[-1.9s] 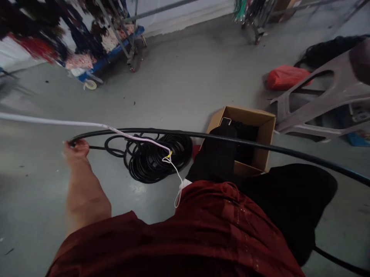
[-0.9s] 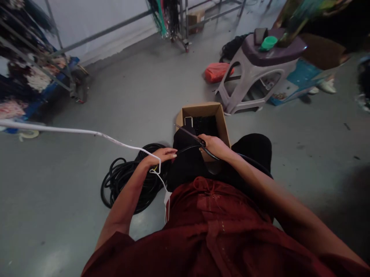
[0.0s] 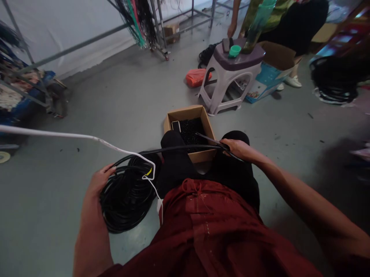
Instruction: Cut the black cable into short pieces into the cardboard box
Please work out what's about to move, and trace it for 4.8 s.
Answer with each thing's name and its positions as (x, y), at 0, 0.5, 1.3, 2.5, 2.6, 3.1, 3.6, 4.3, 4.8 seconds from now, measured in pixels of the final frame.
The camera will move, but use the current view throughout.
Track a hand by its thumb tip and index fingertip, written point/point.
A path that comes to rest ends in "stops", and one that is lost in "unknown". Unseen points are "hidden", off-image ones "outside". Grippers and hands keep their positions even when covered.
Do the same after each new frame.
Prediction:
black cable: (165, 149) (162, 140) (196, 130) (171, 142) (168, 142) (162, 143) (163, 143) (175, 168) (194, 154)
large black scissors: (220, 145) (201, 137) (225, 129) (209, 148) (207, 147) (206, 153) (207, 151) (209, 163) (215, 145)
white power bank with cord: (160, 206) (160, 206) (160, 206) (160, 206) (160, 206) (160, 211) (150, 226) (135, 138) (165, 140)
left hand: (118, 167)/(117, 165) (128, 147)/(129, 145) (191, 138)/(190, 139) (146, 193)/(146, 192) (152, 200)/(155, 199) (157, 204)/(164, 207) (143, 233)/(148, 228) (128, 139)/(129, 141) unknown
right hand: (223, 150)/(220, 147) (204, 140)/(198, 137) (217, 132)/(218, 129) (201, 152)/(203, 147) (201, 154)/(202, 149) (200, 157)/(201, 152) (200, 155)/(201, 150) (209, 171)/(206, 169) (215, 148)/(211, 150)

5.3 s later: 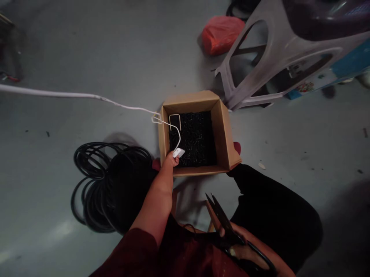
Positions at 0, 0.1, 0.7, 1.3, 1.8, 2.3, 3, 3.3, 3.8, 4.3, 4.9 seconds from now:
black cable: (188, 233) (188, 231) (180, 250) (208, 175) (209, 134) (201, 148) (218, 155) (213, 147) (213, 145) (215, 148) (215, 150)
large black scissors: (229, 232) (229, 230) (233, 244) (222, 170) (228, 171) (212, 171) (227, 171) (224, 169) (220, 163) (219, 164) (220, 167)
white power bank with cord: (179, 153) (179, 150) (178, 146) (177, 141) stops
right hand: (233, 253)/(223, 240) (233, 251)/(223, 238) (232, 262)/(223, 245) (214, 184)/(214, 170) (222, 172)/(218, 162) (201, 177)/(203, 164) (221, 180)/(216, 166) (213, 172)/(210, 159) (213, 170)/(210, 157) (212, 169)/(211, 164) (215, 172)/(214, 166)

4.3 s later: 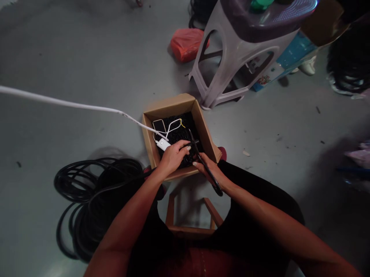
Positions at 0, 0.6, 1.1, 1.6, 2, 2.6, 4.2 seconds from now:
black cable: (193, 143) (193, 145) (193, 145) (193, 146) (193, 151) (201, 157) (197, 146)
large black scissors: (199, 157) (201, 160) (202, 159) (202, 160) (205, 157) (216, 150) (205, 163)
left hand: (189, 147)/(192, 145) (189, 146)/(191, 148) (187, 150)/(190, 150) (189, 148)/(185, 158) (190, 151)/(189, 158) (200, 161)/(201, 155) (192, 149)/(196, 148)
right hand: (193, 163)/(193, 159) (196, 165)/(196, 161) (196, 166)/(196, 162) (198, 166)/(198, 162) (199, 164)/(199, 161) (206, 154)/(209, 147) (197, 166)/(197, 164)

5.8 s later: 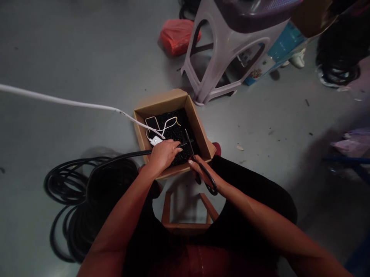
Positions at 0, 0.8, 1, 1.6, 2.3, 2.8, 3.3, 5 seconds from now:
black cable: (184, 145) (185, 145) (184, 152) (190, 153) (193, 146) (183, 139) (184, 144) (185, 142)
large black scissors: (194, 158) (194, 161) (194, 162) (207, 146) (214, 141) (195, 162) (194, 160) (195, 159)
left hand: (180, 148)/(179, 148) (181, 149)/(179, 148) (182, 153)/(179, 154) (189, 157)/(188, 152) (185, 150)/(188, 152) (176, 143)/(178, 147) (178, 146)/(179, 151) (182, 146)/(182, 144)

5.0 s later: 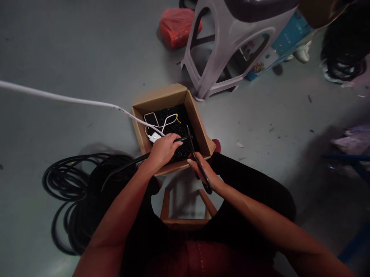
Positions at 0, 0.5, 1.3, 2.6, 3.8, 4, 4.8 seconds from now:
large black scissors: (194, 155) (195, 156) (195, 158) (213, 141) (194, 158) stops
left hand: (180, 142)/(181, 140) (179, 142)/(182, 143) (180, 145)/(180, 145) (183, 147)/(183, 150) (177, 143)/(177, 148) (177, 143)/(177, 148) (176, 147)/(175, 153)
right hand: (188, 160)/(189, 158) (187, 160)/(189, 155) (189, 161)/(192, 163) (203, 142)/(206, 139) (188, 163)/(188, 163) (189, 163)/(188, 162) (188, 162)/(186, 158)

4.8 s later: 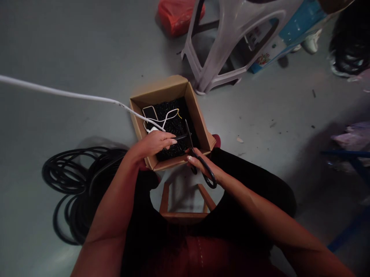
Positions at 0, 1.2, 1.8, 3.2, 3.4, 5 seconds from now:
black cable: (180, 138) (183, 142) (188, 145) (185, 128) (186, 130) (182, 135)
large black scissors: (193, 152) (194, 156) (206, 141) (195, 151) (196, 150) hidden
left hand: (175, 141)/(174, 148) (178, 144)/(173, 151) (184, 150)/(186, 145) (178, 130)/(181, 132) (180, 132)/(182, 133) (178, 137)/(180, 139)
right hand: (187, 157)/(185, 153) (188, 160)/(192, 162) (194, 149)/(200, 141) (186, 156)/(188, 151) (187, 155)/(189, 150) unknown

